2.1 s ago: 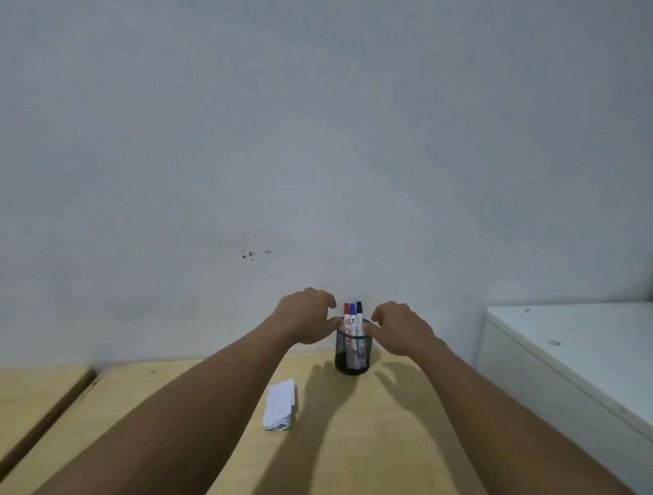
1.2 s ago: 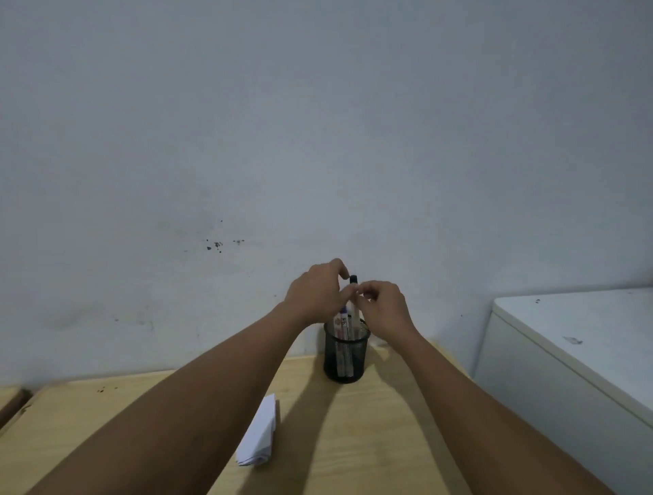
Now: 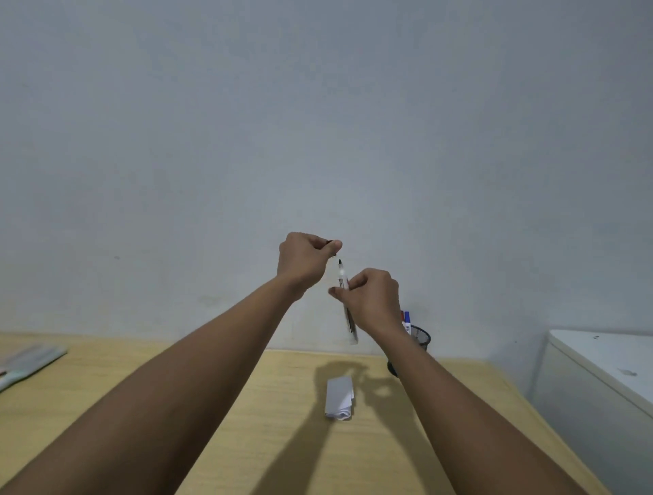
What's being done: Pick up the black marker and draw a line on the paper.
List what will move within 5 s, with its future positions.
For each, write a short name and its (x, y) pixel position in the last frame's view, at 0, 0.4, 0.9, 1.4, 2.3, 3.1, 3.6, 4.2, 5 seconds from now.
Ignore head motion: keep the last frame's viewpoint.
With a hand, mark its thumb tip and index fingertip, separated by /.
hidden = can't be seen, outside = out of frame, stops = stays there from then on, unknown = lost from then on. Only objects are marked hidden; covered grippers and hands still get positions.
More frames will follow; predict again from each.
black marker: (347, 303) (347, 360) (354, 352) (360, 345) (352, 357) (353, 360) (354, 360) (382, 343) (416, 317)
black marker cap: (333, 245) (310, 311) (288, 378) (288, 378) (288, 378) (288, 378) (288, 378) (287, 374) (387, 323)
left hand: (338, 240)/(335, 250) (292, 368)/(292, 368) (299, 371)/(294, 361) (339, 425)/(342, 405) (341, 433)/(336, 395) (340, 429)/(336, 394) (340, 427)/(336, 395) (296, 372)/(296, 379) (387, 324)/(387, 320)
right hand: (330, 287)/(347, 293) (341, 341)/(346, 338) (360, 331)/(355, 326) (342, 353)/(340, 360) (333, 365)/(335, 367) (333, 367)/(334, 374) (334, 368)/(334, 375) (360, 343)/(357, 351) (403, 314)/(406, 335)

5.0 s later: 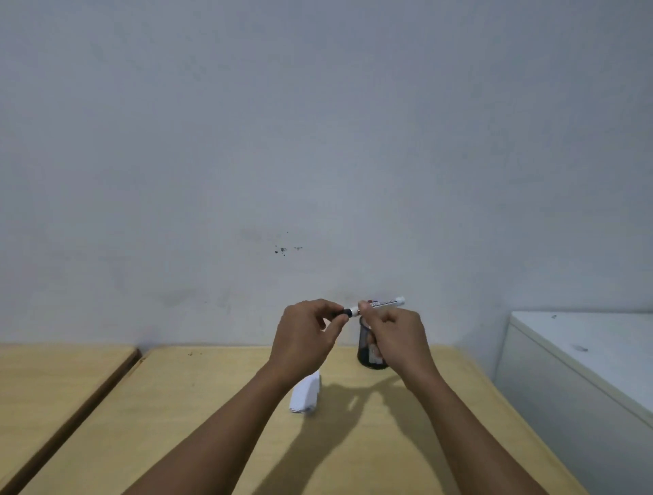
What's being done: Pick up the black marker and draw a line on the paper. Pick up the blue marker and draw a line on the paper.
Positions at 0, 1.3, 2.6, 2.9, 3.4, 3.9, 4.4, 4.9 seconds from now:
black marker: (375, 305) (401, 305) hidden (376, 325) stops
blue marker: hidden (382, 329) (319, 282) (330, 310) (323, 333) (327, 346) (327, 355) (327, 356)
black marker cap: (346, 313) hidden hidden (378, 303) stops
blue marker cap: hidden (382, 304) (269, 280) (262, 327) (254, 382) stops
left hand: (346, 314)/(347, 310) (384, 305)/(380, 302) (262, 263)/(267, 293) (268, 337)/(265, 346) (257, 389)/(253, 388) (305, 406)/(304, 394) (306, 422)/(305, 391) (306, 421)/(304, 390)
right hand: (362, 303)/(367, 324) (398, 305)/(396, 283) (294, 284)/(294, 275) (305, 319)/(305, 306) (301, 338)/(301, 336) (305, 351)/(305, 357) (305, 359)/(304, 366) (304, 360)/(304, 367)

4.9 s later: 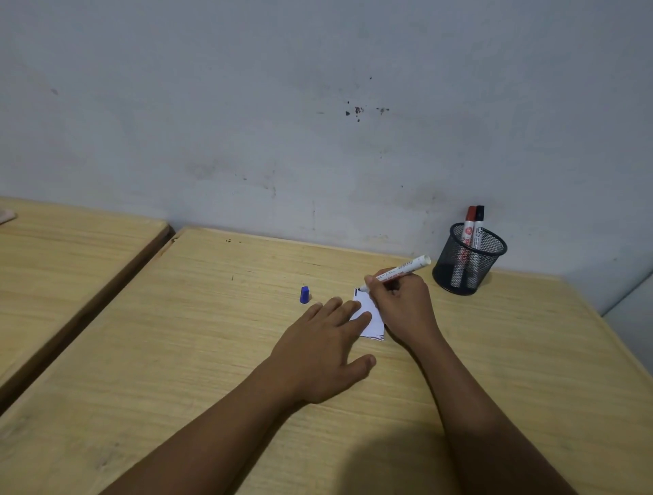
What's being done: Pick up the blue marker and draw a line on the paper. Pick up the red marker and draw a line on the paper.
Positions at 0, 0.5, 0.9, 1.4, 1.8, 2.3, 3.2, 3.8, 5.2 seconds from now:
blue marker: (398, 272) (399, 272) (433, 268) (467, 239) (605, 222) (585, 239) (503, 231) (484, 247) (484, 247)
red marker: (465, 243) (465, 243) (465, 243) (465, 243) hidden hidden (475, 247) (495, 185) (452, 250)
blue marker cap: (304, 295) (304, 295) (320, 281) (346, 258) (444, 238) (514, 190) (507, 202) hidden (486, 215)
red marker cap: (470, 213) (470, 213) (470, 213) (470, 213) hidden hidden hidden (468, 143) (342, 216)
left hand: (373, 353)/(369, 311) (373, 353)/(370, 310) (351, 308)/(342, 269) (343, 262)/(346, 259) (430, 240)/(442, 234) (538, 194)/(525, 177) (475, 225)/(478, 223) (480, 161)/(476, 154) (337, 184)/(340, 232)
right hand: (370, 274)/(367, 281) (370, 276)/(369, 284) (400, 261)/(395, 270) (412, 233)/(407, 247) (481, 209)/(459, 233) (520, 219)/(541, 202) (495, 222)/(506, 193) (500, 195)/(506, 176) (395, 244)/(385, 225)

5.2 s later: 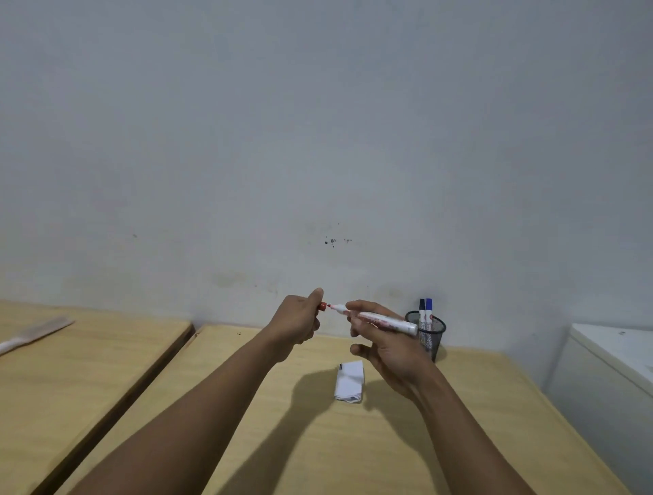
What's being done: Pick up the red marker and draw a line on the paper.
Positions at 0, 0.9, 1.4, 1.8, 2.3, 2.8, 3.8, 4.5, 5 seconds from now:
red marker: (375, 319) (383, 338) (371, 345) (373, 348) (372, 349) (380, 346) (411, 306) (432, 293) (431, 293)
red marker cap: (322, 306) (312, 352) (306, 373) (306, 373) (306, 373) (306, 373) (337, 329) (385, 312) hidden
left hand: (319, 288)/(322, 316) (320, 361)/(308, 353) (363, 415)/(350, 401) (364, 413)/(350, 394) (363, 413)/(350, 390) (363, 412)/(351, 390) (337, 326)/(338, 328) (384, 303)/(390, 327) (389, 291)/(378, 326)
right hand: (351, 319)/(344, 309) (361, 340)/(357, 333) (352, 349)/(350, 358) (353, 351)/(351, 361) (351, 352)/(350, 362) (358, 348)/(355, 357) (385, 306)/(382, 312) (400, 295)/(391, 307) (401, 289)/(393, 310)

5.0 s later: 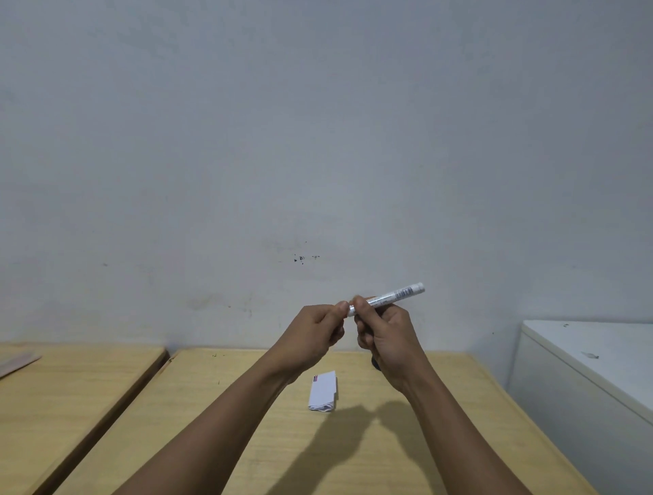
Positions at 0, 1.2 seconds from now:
red marker: (386, 299) (412, 305)
left hand: (345, 300)/(336, 332) (386, 348)/(383, 319)
right hand: (355, 297)/(349, 316) (411, 304)/(424, 278)

